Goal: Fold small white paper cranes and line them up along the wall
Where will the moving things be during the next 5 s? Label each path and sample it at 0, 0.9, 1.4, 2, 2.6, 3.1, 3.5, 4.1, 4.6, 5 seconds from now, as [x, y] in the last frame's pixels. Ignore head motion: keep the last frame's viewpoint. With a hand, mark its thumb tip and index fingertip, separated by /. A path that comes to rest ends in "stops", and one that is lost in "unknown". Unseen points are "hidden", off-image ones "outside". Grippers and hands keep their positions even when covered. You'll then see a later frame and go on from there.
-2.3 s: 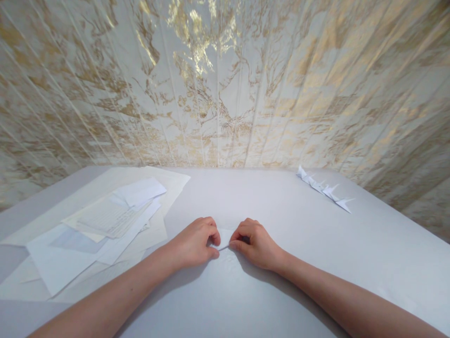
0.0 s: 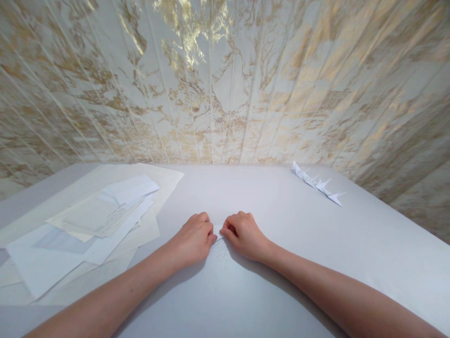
partly folded white paper crane: [217, 233] [219, 230] [219, 231] [213, 239] [223, 242] [225, 239] [224, 238] [225, 239] [223, 239] [221, 241]
left hand: [215, 234]/[210, 244] [214, 235]/[212, 237] [209, 241]/[215, 222] [206, 227]/[213, 236] [217, 243]/[219, 248] [217, 238]/[218, 244] [216, 237]/[217, 244] [215, 236]/[217, 245] [216, 237]/[217, 244] [210, 239]/[215, 238]
right hand: [222, 230]/[225, 235] [220, 234]/[226, 230] [227, 232]/[226, 226] [226, 232]/[218, 236] [231, 250]/[225, 250] [232, 245]/[231, 251] [231, 243]/[231, 249] [234, 241]/[232, 246] [228, 246]/[231, 245] [227, 246]/[228, 243]

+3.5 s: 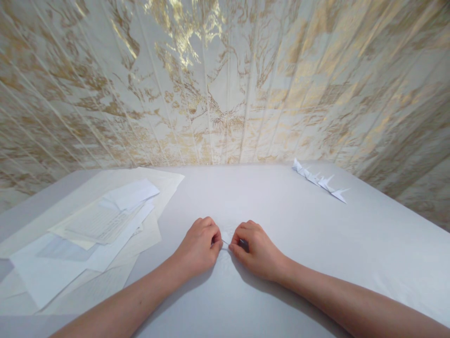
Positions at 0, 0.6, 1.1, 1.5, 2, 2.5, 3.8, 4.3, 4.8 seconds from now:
partly folded white paper crane: [226, 240] [227, 241] [226, 242] [223, 243] [224, 240] [222, 241] [227, 242] [230, 242] [228, 221]
left hand: [218, 239]/[219, 246] [217, 238]/[220, 247] [218, 240]/[219, 247] [212, 242]/[217, 240] [222, 238]/[219, 232] [210, 232]/[216, 228] [223, 240]/[225, 246] [226, 240]/[226, 243] [225, 225]/[220, 230]
right hand: [233, 245]/[234, 251] [236, 243]/[234, 248] [230, 248]/[233, 247] [230, 248]/[231, 245] [231, 247]/[230, 244] [230, 249]/[227, 246] [234, 243]/[232, 246] [238, 237]/[233, 240] [235, 223]/[236, 226]

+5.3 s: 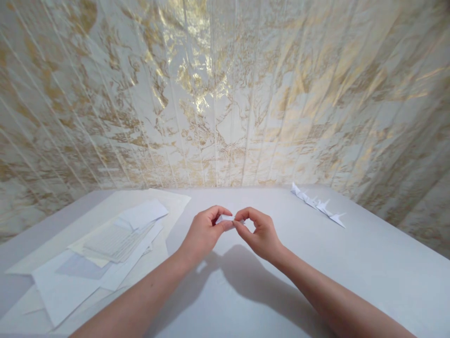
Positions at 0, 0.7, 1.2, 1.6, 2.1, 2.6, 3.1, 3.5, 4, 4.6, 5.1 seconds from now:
partly folded white paper crane: [229, 220] [230, 235] [231, 227] [231, 233] [233, 225] stops
left hand: [235, 221]/[232, 218] [233, 232]/[231, 237] [230, 228]/[230, 222] [228, 227]/[231, 227] [229, 226]/[227, 228] [231, 221]/[230, 225] [236, 232]/[233, 226] [236, 227]/[234, 228] [232, 221]/[232, 219] [230, 222]/[228, 222] [232, 224]/[229, 223]
right hand: [237, 222]/[236, 225] [237, 229]/[239, 237] [238, 222]/[236, 229] [236, 223]/[238, 231] [237, 219]/[236, 222] [238, 223]/[236, 213] [242, 216]/[237, 211] [240, 220]/[237, 212] [241, 223]/[236, 221] [238, 220]/[234, 222] [238, 221]/[237, 220]

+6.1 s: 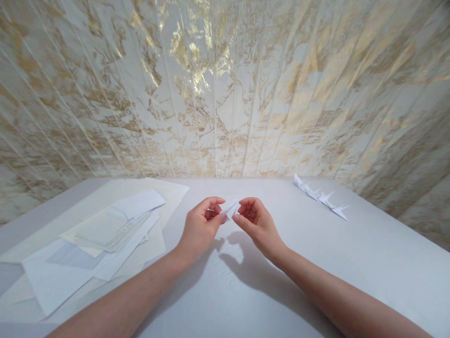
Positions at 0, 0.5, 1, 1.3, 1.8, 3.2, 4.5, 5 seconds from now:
partly folded white paper crane: [231, 209] [233, 218] [233, 225] [235, 215] [236, 216] [231, 219] stops
left hand: [227, 213]/[225, 203] [235, 217]/[233, 222] [234, 225]/[230, 233] [232, 224]/[227, 215] [232, 222]/[227, 220] [226, 224]/[233, 218] [227, 227]/[229, 213] [229, 219]/[228, 226]
right hand: [235, 216]/[241, 205] [234, 219]/[233, 221] [235, 225]/[240, 228] [235, 215]/[236, 217] [231, 221]/[235, 206] [234, 223]/[234, 231] [235, 222]/[237, 230] [237, 218]/[234, 223]

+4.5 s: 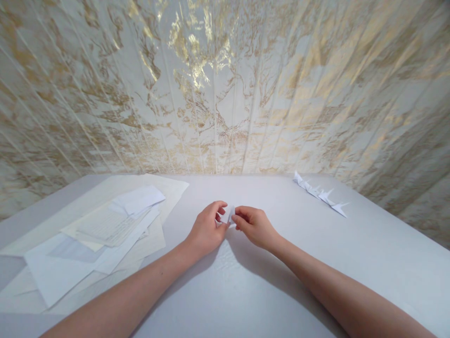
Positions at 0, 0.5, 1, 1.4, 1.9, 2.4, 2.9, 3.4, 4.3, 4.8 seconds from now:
left hand: [226, 223]/[229, 209] [229, 214]/[228, 222] [229, 212]/[225, 218] [224, 215]/[225, 215] [226, 219]/[228, 220] [223, 215]/[228, 218] [229, 218]/[228, 220] [225, 214]/[230, 218] [227, 215]/[222, 203] [229, 216]/[222, 220]
right hand: [234, 218]/[236, 226] [236, 214]/[234, 218] [234, 217]/[230, 219] [234, 217]/[233, 218] [235, 212]/[234, 214] [233, 211]/[229, 211] [233, 212]/[226, 209] [232, 213]/[225, 211] [230, 218]/[224, 210] [227, 219]/[226, 215]

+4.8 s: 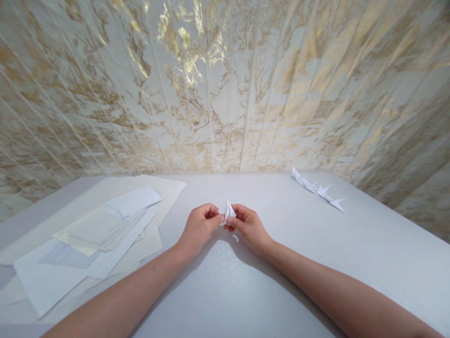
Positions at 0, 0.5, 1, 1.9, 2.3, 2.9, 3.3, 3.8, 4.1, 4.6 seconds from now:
partly folded white paper crane: [229, 212] [230, 210] [227, 211] [227, 214] [223, 208] [226, 217] [226, 221] [222, 209] [225, 210] [226, 213]
left hand: [226, 215]/[219, 220] [224, 218]/[224, 215] [217, 212]/[219, 215] [227, 215]/[229, 207] [224, 215]/[225, 204] [225, 216]/[228, 205] [222, 223]/[229, 217] [220, 212]/[223, 210] [224, 212]/[228, 212] [220, 209]/[224, 213]
right hand: [224, 219]/[224, 215] [226, 216]/[229, 213] [224, 222]/[230, 207] [235, 216]/[231, 218] [230, 219]/[230, 211] [230, 219]/[229, 219] [235, 221]/[229, 225] [226, 219]/[228, 212] [233, 211]/[234, 213] [235, 214]/[232, 218]

